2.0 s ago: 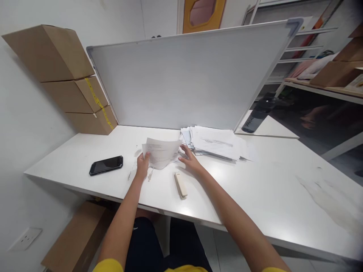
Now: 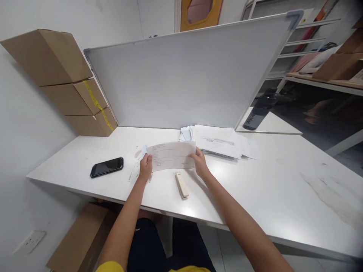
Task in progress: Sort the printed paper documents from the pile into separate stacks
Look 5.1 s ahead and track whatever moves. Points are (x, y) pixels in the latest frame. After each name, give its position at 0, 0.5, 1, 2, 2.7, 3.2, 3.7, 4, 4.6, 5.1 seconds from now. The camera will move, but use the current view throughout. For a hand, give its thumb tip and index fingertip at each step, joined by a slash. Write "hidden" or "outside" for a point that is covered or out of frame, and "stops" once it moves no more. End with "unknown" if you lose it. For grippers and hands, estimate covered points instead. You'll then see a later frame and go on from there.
white printed text sheets: (171, 155) (171, 155) (175, 155) (199, 212) (198, 208) (212, 210) (214, 158) (216, 137) (216, 141) (216, 141)
white sheet with QR code: hidden hidden hidden (167, 153) (167, 153) (167, 153) (167, 153) (167, 153) (171, 153) (186, 158)
right hand: (190, 155)/(189, 151) (190, 156)/(187, 151) (194, 152)/(192, 148) (214, 195)/(210, 184) (188, 209)/(180, 196) (235, 233)/(225, 220) unknown

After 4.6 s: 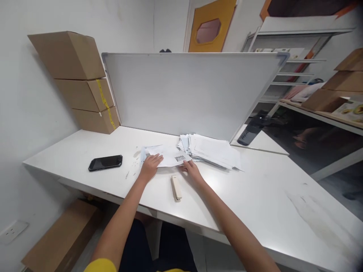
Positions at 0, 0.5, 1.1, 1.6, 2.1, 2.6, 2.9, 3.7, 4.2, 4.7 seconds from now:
white sheet with QR code: (169, 156) (182, 164) (191, 180) (196, 173) (212, 167) (182, 158) (179, 158) stops
white lightly printed sheet: hidden (156, 153) (167, 161) (166, 160) (169, 159) (174, 155) (174, 155) hidden hidden hidden
left hand: (154, 165)/(165, 160) (160, 162)/(162, 156) (162, 165)/(161, 158) (155, 159)/(155, 156) (158, 161)/(156, 150) (174, 176)/(175, 161) (169, 169)/(176, 162) (154, 160)/(154, 159) (156, 159)/(156, 159) (158, 158)/(158, 160)
right hand: (184, 160)/(182, 163) (200, 159)/(200, 158) (198, 165)/(198, 155) (205, 160)/(205, 154) (218, 158)/(214, 156) (181, 170)/(175, 171) (181, 171)/(173, 172) (190, 159)/(192, 151) (195, 160)/(196, 159) (194, 163)/(194, 159)

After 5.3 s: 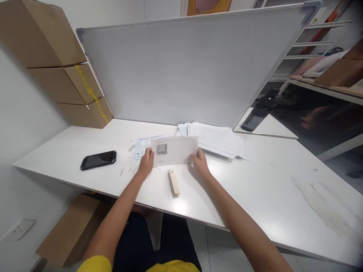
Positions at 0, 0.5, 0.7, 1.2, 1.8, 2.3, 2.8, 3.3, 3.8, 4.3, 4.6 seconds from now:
white sheet with QR code: (174, 150) (173, 151) (173, 150) (171, 149) (189, 212) (198, 226) (193, 222) (188, 223) (182, 225) (177, 218) (181, 206)
left hand: (153, 152)/(153, 154) (151, 151)/(151, 151) (151, 151)/(151, 151) (150, 150)/(150, 151) (150, 149)/(154, 151) (154, 151)/(159, 152) (153, 150)/(158, 154) (153, 150)/(158, 155) stops
right hand: (192, 155)/(191, 150) (190, 154)/(191, 148) (190, 154)/(189, 150) (189, 153)/(188, 149) (219, 212)/(215, 205) (226, 231)/(221, 222) (220, 222)/(216, 214) (214, 220)/(211, 212) (206, 219)/(204, 210) (202, 227)/(204, 218) (206, 220)/(213, 206)

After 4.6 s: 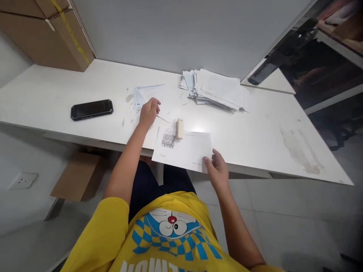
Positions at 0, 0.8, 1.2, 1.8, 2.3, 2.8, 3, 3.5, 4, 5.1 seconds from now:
white sheet with QR code: (183, 150) (183, 147) (183, 147) (191, 155) (192, 157) (207, 159) (236, 129) (218, 90) (223, 89) (226, 89)
white sheets with blank back: hidden hidden hidden (153, 100) (161, 96) (160, 94) (158, 91) (159, 92) (160, 93) (173, 102)
left hand: (155, 99)/(160, 107) (157, 97)/(161, 106) (161, 101)/(163, 109) (163, 108)/(160, 102) (160, 109)/(155, 99) (156, 107)/(153, 100) (150, 103)/(148, 102) (156, 105)/(145, 90) (151, 104)/(148, 98) (160, 111)/(162, 102)
right hand: (206, 157)/(210, 147) (191, 146)/(178, 135) (186, 147)/(176, 135) (193, 169)/(181, 156) (197, 172)/(184, 158) (214, 172)/(208, 159) (243, 140)/(240, 125) (213, 109)/(209, 100) (212, 105)/(209, 103) (183, 100)/(181, 105)

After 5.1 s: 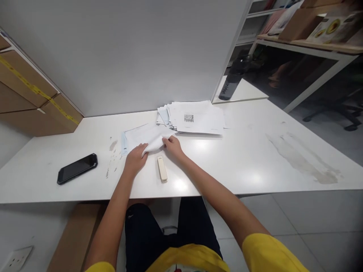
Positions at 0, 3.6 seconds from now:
white sheets with blank back: (155, 142) (125, 166)
left hand: (146, 153)/(146, 143) (117, 175)/(111, 174)
right hand: (164, 138)/(164, 142) (153, 151)/(151, 151)

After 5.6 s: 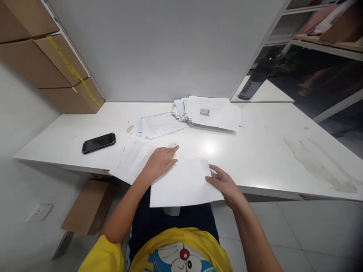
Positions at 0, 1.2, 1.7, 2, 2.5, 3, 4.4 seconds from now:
white sheets with blank back: (185, 184) hidden (206, 110) (203, 111) (208, 111) stops
white sheet with paragraphs: (132, 160) (132, 160) (132, 160) (132, 160) (132, 160) (131, 163) (129, 178)
white printed form sheet: (162, 125) (162, 125) (162, 125) (162, 125) (163, 130) (163, 119) (137, 174)
left hand: (177, 159)/(179, 147) (182, 159)/(182, 148) (183, 159)/(183, 149) (183, 160)/(183, 151) (180, 165)/(175, 148) (133, 183)/(129, 173) (115, 185)/(114, 181)

